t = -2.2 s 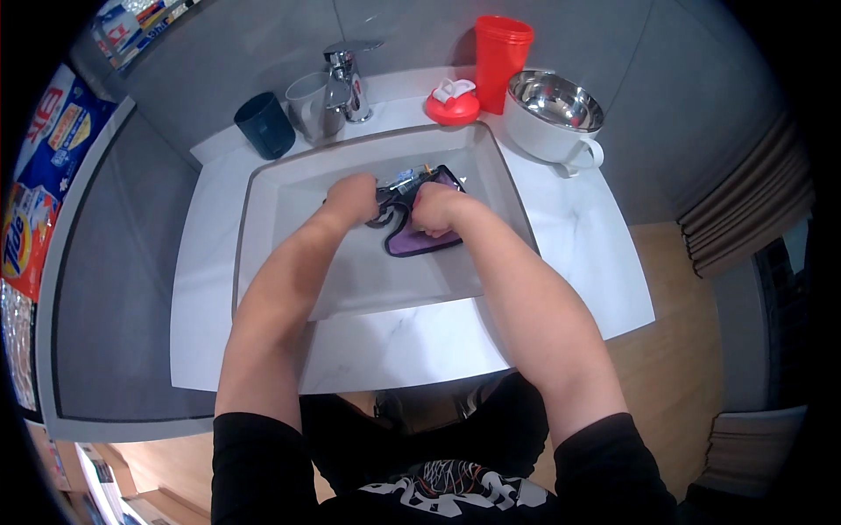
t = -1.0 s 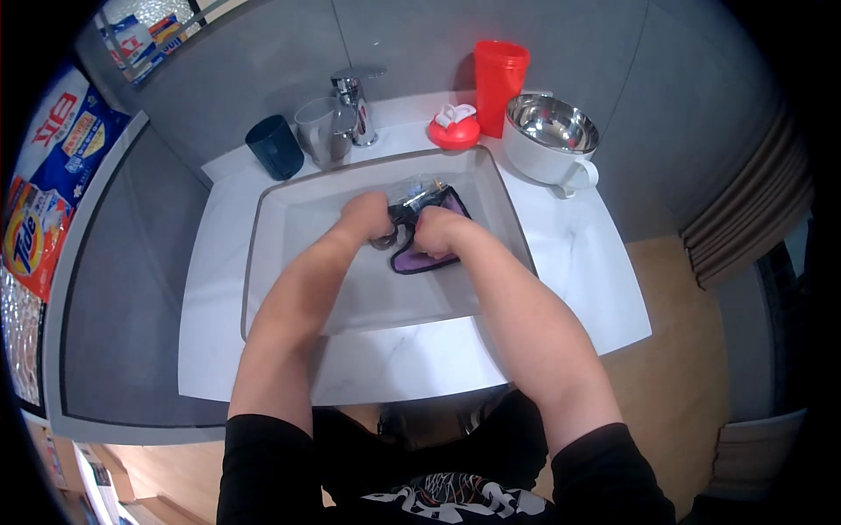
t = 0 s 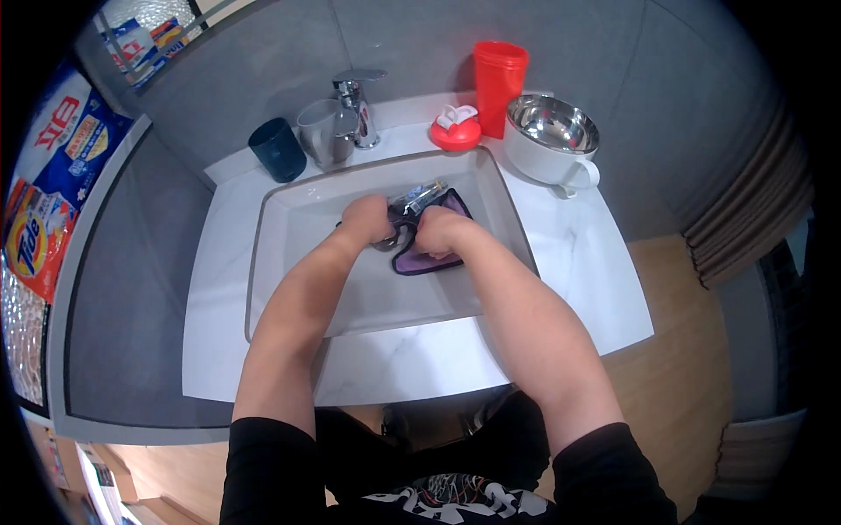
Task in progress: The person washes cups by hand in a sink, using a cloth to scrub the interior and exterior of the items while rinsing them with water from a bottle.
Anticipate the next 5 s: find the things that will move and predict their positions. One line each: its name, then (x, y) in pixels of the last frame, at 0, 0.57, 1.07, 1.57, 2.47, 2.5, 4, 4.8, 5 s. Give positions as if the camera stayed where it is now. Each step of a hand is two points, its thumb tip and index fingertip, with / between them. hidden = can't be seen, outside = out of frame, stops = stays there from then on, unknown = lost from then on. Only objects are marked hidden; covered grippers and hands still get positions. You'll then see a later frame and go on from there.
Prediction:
clear glass bottle: (413, 202) (388, 207) (382, 207) (394, 215) (400, 215) (399, 215) (403, 200) (615, 125) (461, 154)
orange bottle cap: hidden (420, 165) (410, 165) (435, 194) hidden hidden (437, 160) hidden outside
left hand: (387, 231)/(384, 217) (377, 254)/(365, 222) (379, 255)/(373, 223) (368, 250)/(363, 214) (364, 243)/(366, 216) (364, 244)/(364, 216) (397, 250)/(395, 223) (401, 269)/(378, 193) (400, 270)/(376, 195)
right hand: (425, 243)/(428, 248) (421, 166)/(425, 158) (419, 168)/(419, 153) (414, 169)/(434, 191) (427, 183)/(453, 194) (429, 181)/(451, 201) (388, 185)/(398, 185) (594, 80)/(619, 37) (472, 65)/(490, 41)

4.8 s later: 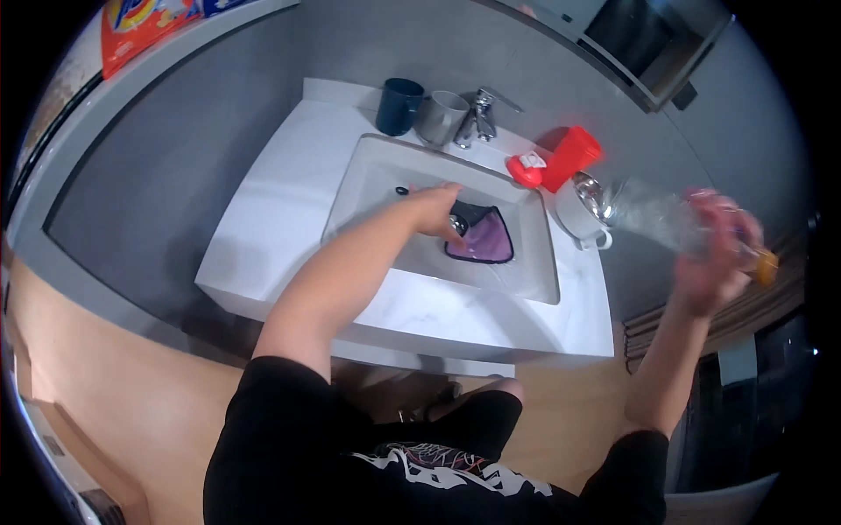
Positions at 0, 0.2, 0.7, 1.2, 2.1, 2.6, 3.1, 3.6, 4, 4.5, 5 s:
clear glass bottle: (673, 223) (607, 202) (629, 205) (674, 178) (564, 204) (545, 183) (509, 214) (482, 205) (477, 208) (456, 211) (449, 209)
orange bottle cap: (765, 266) (684, 182) (737, 237) (703, 215) (643, 186) (586, 166) (551, 178) hidden hidden hidden (507, 201)
left hand: (459, 250)/(459, 186) (460, 250)/(458, 187) (460, 252)/(460, 189) (464, 239)/(453, 189) (439, 203)/(445, 179) (460, 234)/(458, 169) (473, 252)/(455, 178) (455, 228)/(453, 201) (447, 231)/(448, 208) (424, 234)/(425, 212) (415, 230)/(416, 207)
right hand: (676, 210)/(686, 199) (639, 177)/(643, 169) (648, 198)/(669, 177) (586, 206)/(615, 192) (560, 199)/(571, 183) (557, 169)/(562, 164) (510, 188)/(513, 186) (531, 175)/(519, 194) (524, 186)/(517, 199) (499, 195)/(496, 206) (503, 205)/(500, 196)

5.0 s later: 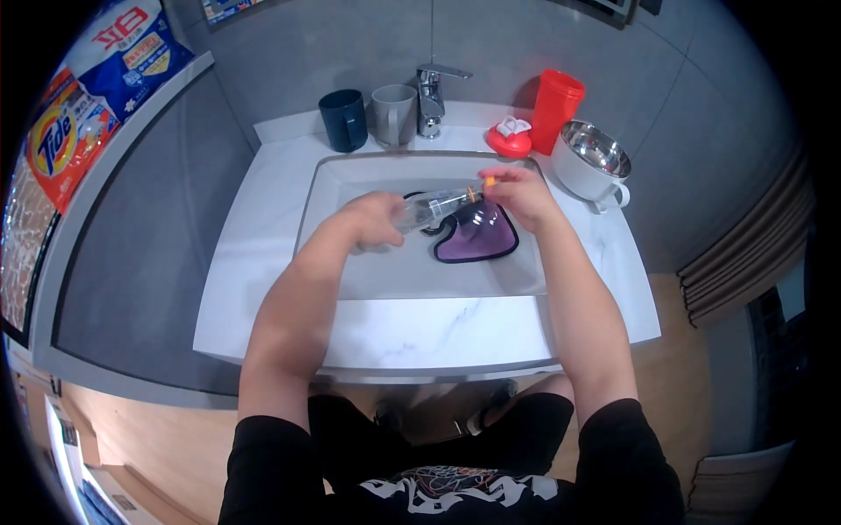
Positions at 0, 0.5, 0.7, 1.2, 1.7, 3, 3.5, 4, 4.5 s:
clear glass bottle: (430, 209) (429, 205) (427, 194) (415, 195) (397, 212) (346, 147) (357, 149) (353, 139) (372, 156)
orange bottle cap: (490, 181) (501, 164) hidden hidden hidden (480, 171) (476, 171) (471, 174) (478, 166)
left hand: (397, 243)/(395, 217) (389, 234)/(390, 209) (386, 233)/(384, 207) (376, 234)/(371, 209) (353, 232)/(358, 207) (308, 118)/(318, 114) (320, 120)/(328, 117) (321, 111)/(327, 108) (319, 183)/(331, 153)
right hand: (487, 188)/(482, 178) (494, 166)/(496, 160) (493, 166)/(494, 161) (489, 165)/(489, 163) (484, 170)/(486, 166) (472, 177)/(477, 169) (469, 176)/(473, 169) (466, 180)/(470, 174) (472, 173)/(472, 170)

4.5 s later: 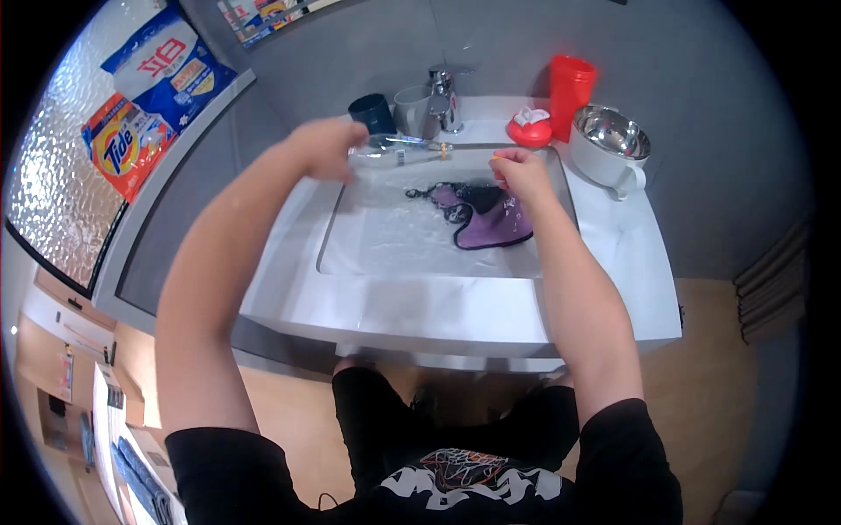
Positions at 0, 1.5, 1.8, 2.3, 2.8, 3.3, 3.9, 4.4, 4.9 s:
clear glass bottle: (392, 151) (487, 158) (493, 175) (496, 181) (498, 174) (503, 150) (488, 141) (502, 97) (505, 99)
orange bottle cap: (497, 156) hidden (518, 127) (529, 133) (514, 122) (543, 90) (502, 72) (509, 47) (510, 50)
left hand: (346, 175)/(356, 150) (487, 211)/(473, 183) (483, 223)/(473, 194) (486, 230)/(482, 199) (489, 224)/(481, 197) (494, 217)/(466, 174) (490, 206)/(453, 176) (490, 219)/(461, 187) (491, 221)/(463, 188)
right hand: (491, 163)/(493, 160) (525, 136)/(519, 132) (526, 130)/(525, 118) (525, 130)/(521, 118) (542, 130)/(520, 120) (493, 134)/(512, 115) (475, 125)/(501, 103) (485, 90)/(518, 71) (488, 91)/(519, 73)

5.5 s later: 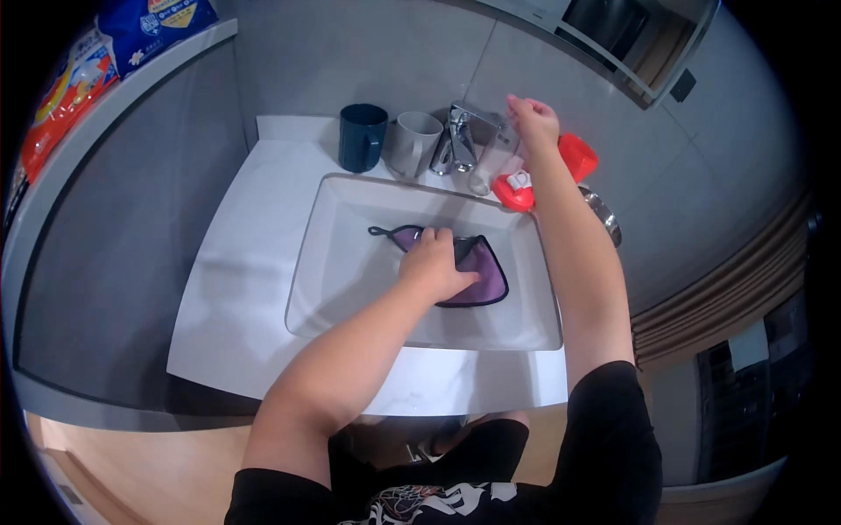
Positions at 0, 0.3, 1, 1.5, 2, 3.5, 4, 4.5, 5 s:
orange bottle cap: (520, 105) (518, 104) (514, 101) (517, 94) (519, 165) (455, 181) stops
purple cloth with black trim: (473, 272) (473, 272) (473, 272) (473, 272) (473, 272) (450, 278) (459, 281) (466, 276) (454, 260)
light grey mug: (413, 143) (413, 143) (413, 143) (413, 143) (413, 143) (404, 136) (425, 190) (411, 223) (406, 237)
left hand: (473, 279)/(445, 242) (472, 279)/(444, 243) (474, 282)/(448, 249) (471, 287)/(448, 245) (469, 286)/(446, 252) (440, 266)/(415, 247) (420, 232)/(380, 218) (419, 246)/(370, 222) (420, 272)/(393, 261)
right hand: (509, 97)/(518, 99) (513, 97)/(519, 104) (516, 94)/(520, 96) (524, 91)/(518, 92) (503, 166)/(516, 155) (380, 171)/(382, 156) (451, 197)/(449, 198) (437, 273)/(437, 260) (440, 232)/(429, 231)

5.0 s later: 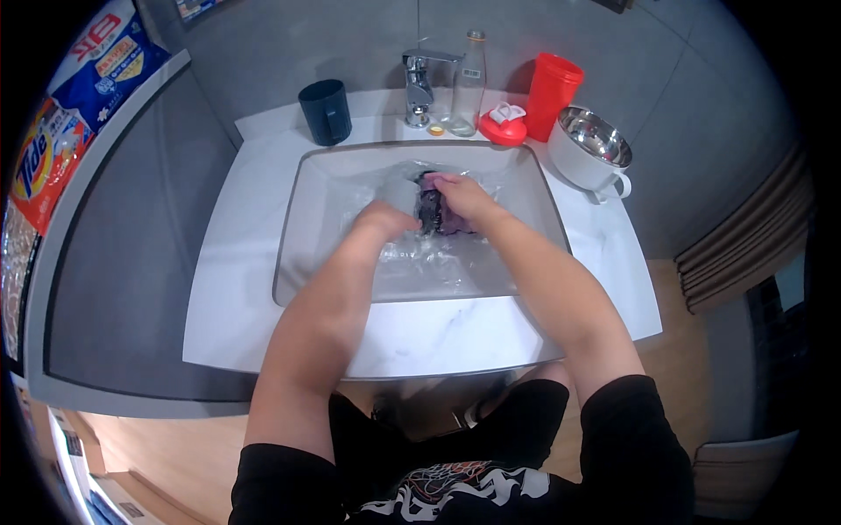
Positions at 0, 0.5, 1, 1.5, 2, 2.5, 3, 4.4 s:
purple cloth with black trim: (448, 209) (413, 207) (433, 213) (411, 198) (432, 206) (454, 215) (457, 203) (473, 207)
light grey mug: (398, 196) (391, 215) (410, 215) (395, 241) (410, 229) (427, 216) (423, 190) (418, 198)
left hand: (422, 229)/(396, 223) (427, 244)/(406, 222) (422, 230)/(401, 222) (398, 226)/(391, 229) (411, 228)/(401, 225) (429, 218)/(422, 215) (428, 186)/(427, 196) (440, 186)/(393, 193)
right hand: (437, 184)/(427, 186) (409, 216)/(398, 203) (423, 201)/(421, 194) (406, 218)/(407, 217) (410, 212)/(408, 204) (440, 187)/(448, 190) (449, 170)/(452, 184) (465, 182)/(471, 177)

